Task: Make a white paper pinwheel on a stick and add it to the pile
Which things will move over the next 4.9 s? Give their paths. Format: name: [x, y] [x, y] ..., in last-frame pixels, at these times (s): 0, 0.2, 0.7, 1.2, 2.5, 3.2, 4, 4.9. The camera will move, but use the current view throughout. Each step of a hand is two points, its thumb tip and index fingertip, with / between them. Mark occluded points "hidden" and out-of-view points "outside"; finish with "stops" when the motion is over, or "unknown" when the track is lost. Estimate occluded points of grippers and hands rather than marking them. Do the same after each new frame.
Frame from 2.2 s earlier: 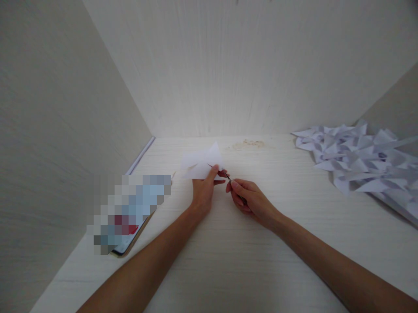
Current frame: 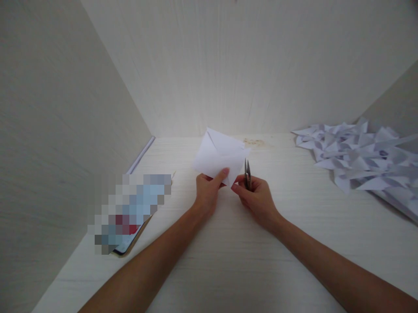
white paper square: [220, 157] [220, 156] [225, 158] [224, 157] [223, 162] [201, 155] stops
small metal thread snips: [248, 176] [247, 177] [249, 175] [249, 173] [250, 173] [233, 186] stops
left hand: [229, 168]/[226, 167] [230, 169]/[227, 170] [232, 171]/[229, 172] [233, 171]/[230, 174] [235, 173]/[233, 172] [217, 161]/[214, 160] stops
right hand: [231, 185]/[233, 184] [227, 185]/[234, 188] [230, 181]/[237, 189] [232, 178]/[239, 189] [235, 175]/[241, 185] [225, 181]/[224, 189] [225, 183]/[226, 192] [226, 183]/[226, 191]

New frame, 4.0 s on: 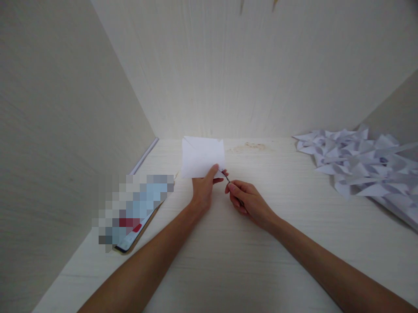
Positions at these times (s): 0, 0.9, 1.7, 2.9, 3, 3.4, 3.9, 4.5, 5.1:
white paper square: [203, 157] [204, 157] [228, 165] [221, 160] [222, 159] [203, 157] [218, 159] [223, 160] [223, 160]
small metal thread snips: [232, 187] [232, 186] [250, 177] [242, 180] [243, 179] [243, 178] [247, 177] stops
left hand: [219, 165]/[218, 164] [220, 165]/[217, 162] [229, 169]/[226, 167] [231, 171]/[225, 163] [233, 174]/[229, 167] [220, 165]/[214, 163] [231, 172]/[226, 168] [235, 175]/[230, 174] [235, 175]/[230, 170]
right hand: [226, 185]/[227, 193] [227, 185]/[227, 193] [233, 181]/[238, 190] [229, 182]/[237, 192] [231, 181]/[239, 194] [230, 182]/[231, 187] [230, 182]/[232, 184] [230, 181]/[237, 188] [232, 179]/[238, 187]

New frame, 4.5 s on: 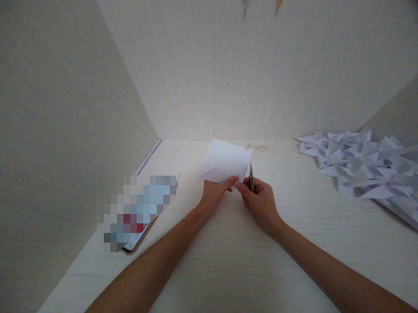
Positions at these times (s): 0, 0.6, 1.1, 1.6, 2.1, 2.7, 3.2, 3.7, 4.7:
white paper square: [226, 162] [226, 162] [227, 166] [224, 166] [204, 162] [207, 163] [207, 163] [207, 162] [236, 163]
small metal thread snips: [251, 178] [251, 177] [252, 178] [250, 178] [238, 187] [235, 188] [235, 188] [236, 188] [264, 175]
left hand: [238, 176]/[233, 175] [238, 176]/[233, 171] [236, 175]/[232, 172] [235, 175]/[232, 176] [219, 164]/[217, 165] [223, 165]/[220, 167] [223, 165]/[221, 167] [223, 166]/[221, 167] [225, 167]/[221, 172]
right hand: [233, 183]/[240, 189] [236, 180]/[241, 189] [236, 181]/[240, 188] [235, 182]/[238, 185] [234, 181]/[228, 189] [232, 184]/[229, 195] [232, 183]/[229, 195] [232, 183]/[230, 196] [245, 176]/[253, 183]

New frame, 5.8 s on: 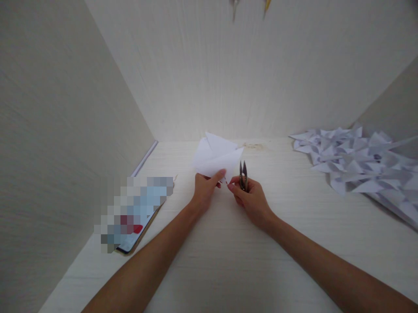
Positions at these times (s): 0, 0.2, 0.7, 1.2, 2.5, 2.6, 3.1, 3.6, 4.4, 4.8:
white paper square: [218, 157] [222, 160] [226, 162] [226, 162] [222, 162] [221, 162] [210, 158] [198, 158] stops
small metal thread snips: [244, 177] [246, 177] [247, 176] [248, 176] [248, 176] [249, 175] [242, 179] [227, 185] stops
left hand: [227, 170]/[222, 172] [230, 173]/[225, 178] [232, 176]/[228, 179] [233, 177]/[231, 179] [232, 173]/[228, 174] [231, 173]/[229, 175] [223, 169]/[222, 168] [213, 164]/[215, 167] stops
right hand: [227, 183]/[229, 184] [227, 184]/[233, 186] [228, 180]/[236, 189] [230, 177]/[239, 189] [232, 176]/[238, 187] [232, 176]/[238, 187] [238, 170]/[232, 183] [225, 183]/[227, 197] stops

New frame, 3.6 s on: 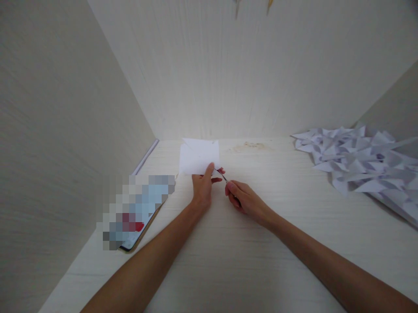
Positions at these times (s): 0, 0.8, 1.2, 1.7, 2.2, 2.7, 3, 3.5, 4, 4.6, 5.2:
white paper square: [199, 156] [201, 157] [202, 156] [202, 157] [197, 157] [223, 162] [225, 161] [225, 161] [213, 159] [214, 159] [220, 160]
small metal thread snips: [229, 183] [230, 183] [230, 183] [229, 181] [237, 179] [248, 172] [247, 174] [246, 173] [253, 148] [233, 147] [238, 144]
left hand: [215, 163]/[216, 165] [217, 164]/[216, 165] [217, 164]/[216, 165] [218, 164]/[216, 166] [215, 162]/[213, 164] [232, 174]/[229, 176] [231, 175]/[229, 177] [231, 174]/[229, 176] [222, 168]/[221, 173] [221, 168]/[220, 171] [229, 173]/[226, 177]
right hand: [227, 182]/[228, 196] [227, 181]/[230, 195] [227, 181]/[231, 196] [226, 181]/[231, 197] [233, 176]/[229, 188] [232, 177]/[242, 186] [230, 181]/[239, 190] [231, 179]/[239, 188] [251, 150]/[248, 152] [235, 148]/[232, 149] [235, 174]/[233, 183]

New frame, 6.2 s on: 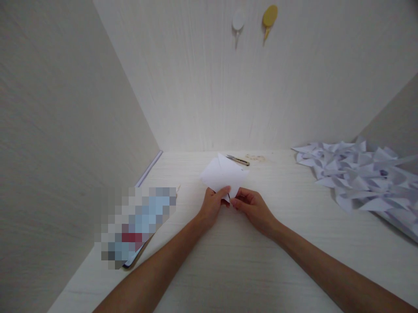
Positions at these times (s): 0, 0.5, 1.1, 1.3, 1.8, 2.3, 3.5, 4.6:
white paper square: [223, 176] [230, 174] [236, 176] [236, 182] [228, 179] [228, 180] [235, 177] [236, 172]
left hand: [232, 187]/[230, 189] [235, 188]/[232, 190] [226, 181]/[222, 183] [230, 184]/[227, 189] [233, 187]/[230, 186] [234, 188]/[231, 191] [235, 187]/[230, 184] [234, 186]/[230, 192]
right hand: [228, 201]/[231, 203] [227, 199]/[232, 204] [251, 182]/[255, 186] [253, 183]/[258, 185] [233, 193]/[235, 205] [230, 198]/[233, 207] [227, 201]/[232, 204] [230, 195]/[236, 206]

